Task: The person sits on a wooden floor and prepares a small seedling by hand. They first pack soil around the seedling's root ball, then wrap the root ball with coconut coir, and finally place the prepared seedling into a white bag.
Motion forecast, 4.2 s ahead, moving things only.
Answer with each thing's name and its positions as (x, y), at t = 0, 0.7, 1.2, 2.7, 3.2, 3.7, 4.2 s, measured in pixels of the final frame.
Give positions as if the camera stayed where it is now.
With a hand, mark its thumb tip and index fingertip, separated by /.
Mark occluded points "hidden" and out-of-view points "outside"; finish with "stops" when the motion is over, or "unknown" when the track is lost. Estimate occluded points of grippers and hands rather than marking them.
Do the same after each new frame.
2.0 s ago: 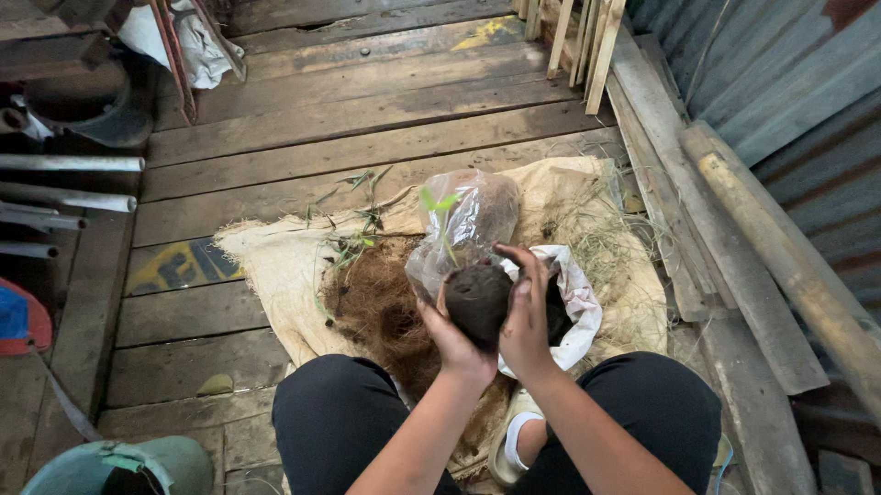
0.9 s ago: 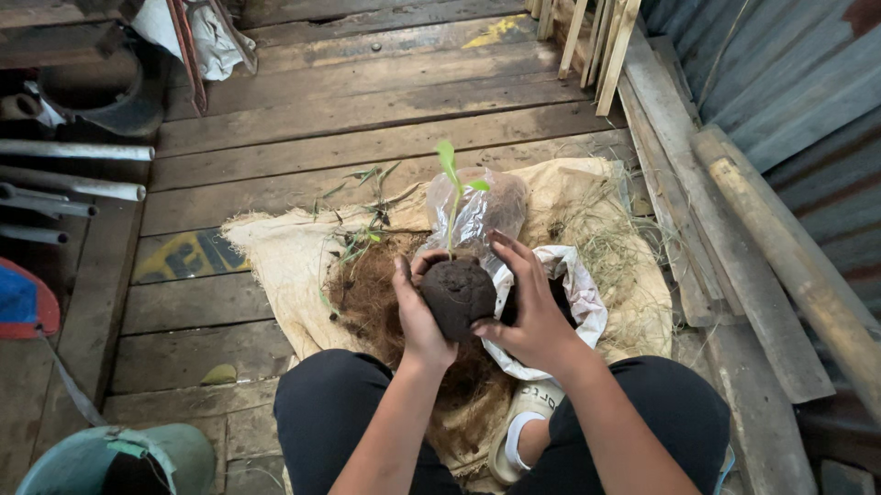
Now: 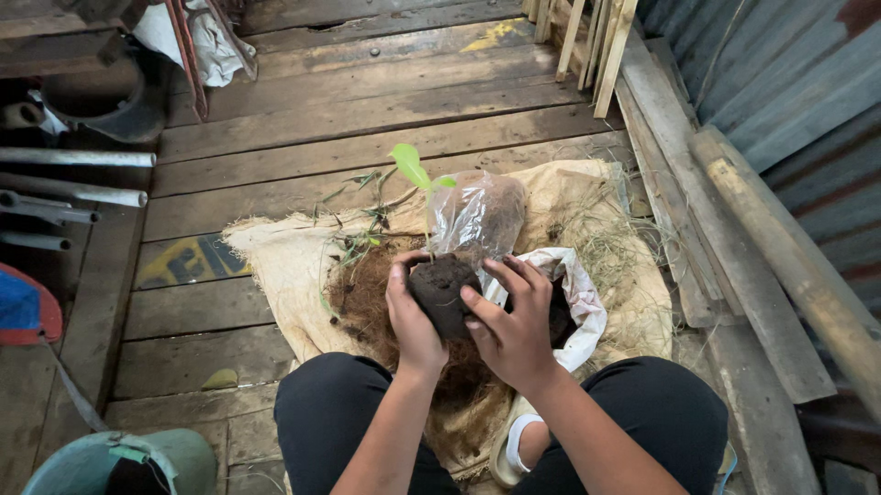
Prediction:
seedling with dark soil root ball: (443, 292) (457, 298) (447, 301) (470, 299) (466, 291) (487, 302) (497, 281)
left hand: (393, 268)/(424, 258) (413, 271)/(442, 267) (409, 267)/(434, 270) (436, 266)/(478, 256) (425, 276)/(460, 261) (432, 280)/(460, 243) (416, 270)/(455, 251)
right hand: (468, 316)/(466, 291) (467, 327)/(483, 271) (463, 332)/(460, 300) (462, 318)/(476, 268) (497, 280)/(496, 248) (539, 288)/(494, 250) (472, 301)/(499, 252)

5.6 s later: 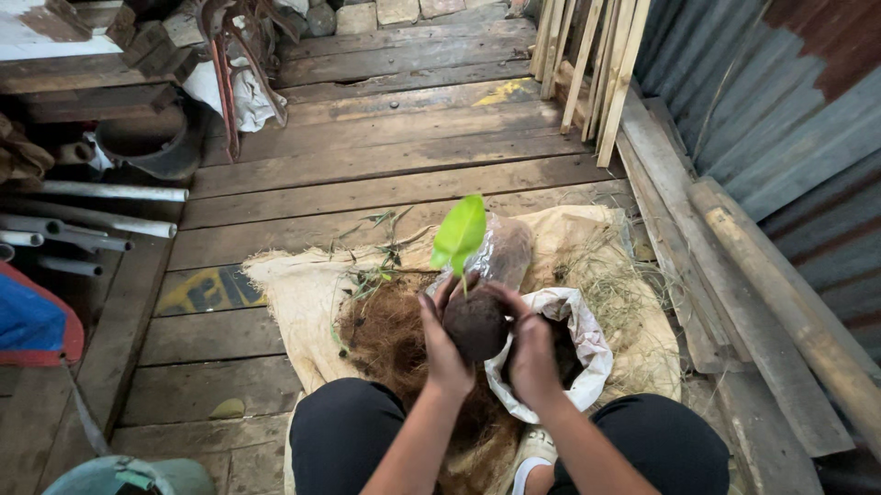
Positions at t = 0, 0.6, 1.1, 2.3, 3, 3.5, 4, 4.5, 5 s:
seedling with dark soil root ball: (475, 323) (477, 344) (468, 321) (430, 325) (429, 339) (460, 315) (446, 309) (454, 343) (487, 334)
left hand: (416, 298)/(457, 274) (379, 299)/(411, 264) (407, 304)/(447, 268) (374, 312)/(412, 293) (347, 309)/(380, 281) (378, 307)/(421, 278) (386, 287)/(428, 271) (391, 380)/(441, 309) (463, 372)/(441, 300)
right hand: (531, 317)/(491, 293) (486, 342)/(489, 312) (530, 313)/(497, 280) (477, 316)/(446, 290) (443, 355)/(437, 299) (446, 330)/(461, 290) (499, 303)/(472, 261) (468, 370)/(473, 279) (507, 360)/(500, 289)

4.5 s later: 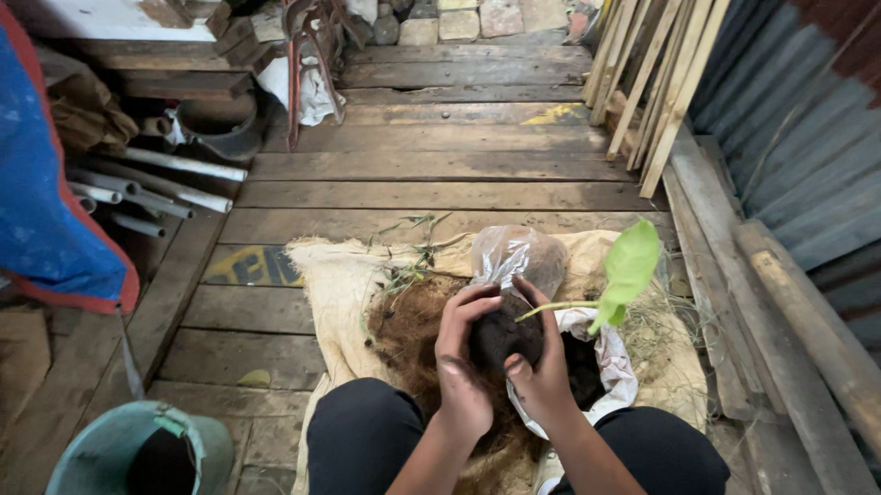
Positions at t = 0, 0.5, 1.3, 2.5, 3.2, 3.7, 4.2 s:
seedling with dark soil root ball: (505, 337) (531, 337) (539, 334) (532, 336) (522, 323) (515, 330) (542, 330)
left hand: (449, 358)/(496, 303) (509, 367)/(494, 297) (524, 396)/(519, 303) (534, 376)/(520, 305) (528, 366)/(497, 294) (468, 313)/(518, 322) (503, 351)/(506, 300)
right hand: (516, 364)/(523, 283) (551, 362)/(547, 297) (579, 333)/(562, 304) (582, 315)/(547, 292) (507, 359)/(545, 301) (511, 350)/(541, 296) (546, 326)/(552, 303)

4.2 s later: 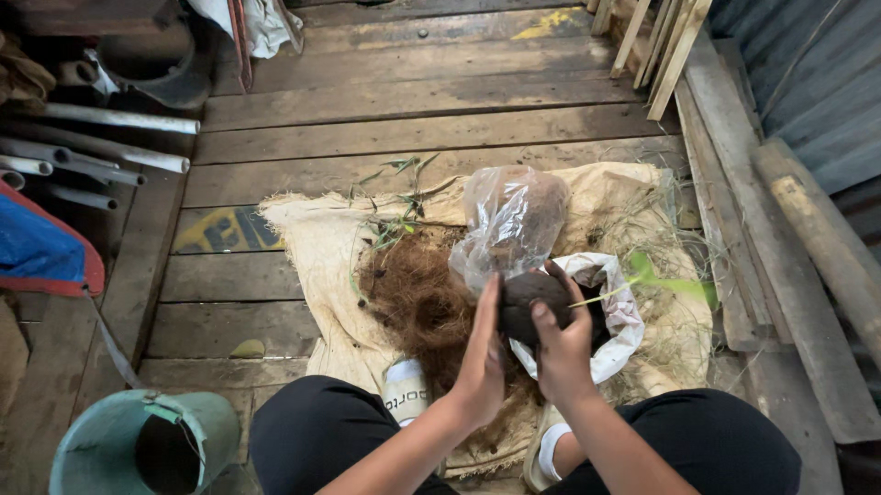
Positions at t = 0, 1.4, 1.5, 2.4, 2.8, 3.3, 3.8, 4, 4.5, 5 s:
seedling with dark soil root ball: (534, 308) (546, 317) (548, 321) (514, 348) (474, 313) (446, 284) (464, 293) stops
left hand: (489, 347)/(492, 275) (535, 361)/(540, 318) (531, 361)/(544, 320) (471, 284)/(523, 309) (434, 278)/(483, 270) (393, 262)/(459, 245) (408, 263)/(474, 253) (411, 264)/(465, 258) (414, 265)/(463, 254) (415, 265)/(459, 254)
right hand: (539, 304)/(545, 270) (560, 304)/(547, 279) (561, 305)/(550, 279) (511, 369)/(530, 281) (537, 265)/(537, 262) (539, 343)/(537, 319) (543, 336)/(545, 317) (548, 326)/(554, 314) (558, 324)/(565, 315) (549, 317)/(548, 313)

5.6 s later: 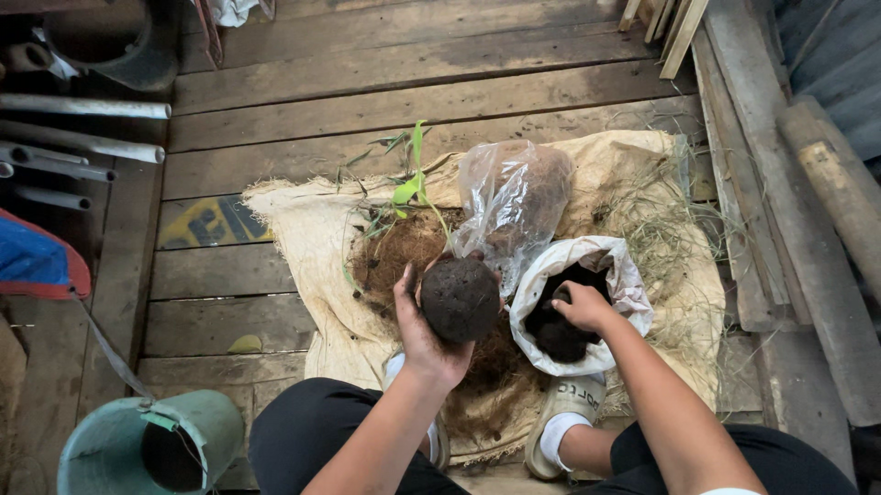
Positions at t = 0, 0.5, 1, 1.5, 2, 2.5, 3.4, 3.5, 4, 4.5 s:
left hand: (404, 267)/(449, 254) (404, 269)/(448, 255) (408, 270)/(450, 254) (409, 268)/(450, 254) (410, 269)/(450, 254) (408, 269)/(449, 252) (403, 267)/(446, 251) (402, 268)/(446, 250) (410, 267)/(451, 252) (428, 278)/(463, 265)
right hand: (551, 302)/(557, 290) (554, 300)/(558, 288) (556, 300)/(565, 285) (559, 300)/(560, 285) (557, 304)/(557, 294) (561, 304)/(557, 289) (558, 276)/(557, 270) (561, 280)/(557, 274) (567, 254)/(555, 239) (497, 331)/(481, 302)

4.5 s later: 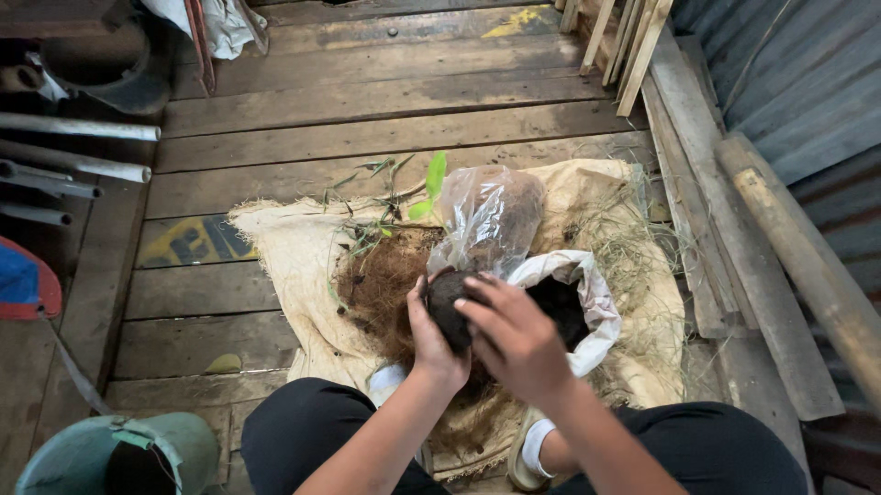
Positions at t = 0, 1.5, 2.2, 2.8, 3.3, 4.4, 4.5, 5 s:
seedling with dark soil root ball: (456, 305) (540, 310) (555, 316) (569, 292) (570, 300) (580, 310) stops
left hand: (415, 284)/(447, 273) (488, 285)/(525, 272) (557, 349)/(542, 278) (571, 288)/(562, 254) (569, 302)/(563, 264) (578, 343)/(575, 269) (576, 340)/(566, 264) (559, 341)/(568, 273)
right hand: (481, 325)/(467, 297) (574, 319)/(570, 290) (584, 313)/(574, 291) (602, 296)/(590, 269) (589, 307)/(592, 277) (649, 304)/(597, 265) (633, 305)/(598, 267) (598, 327)/(592, 270)

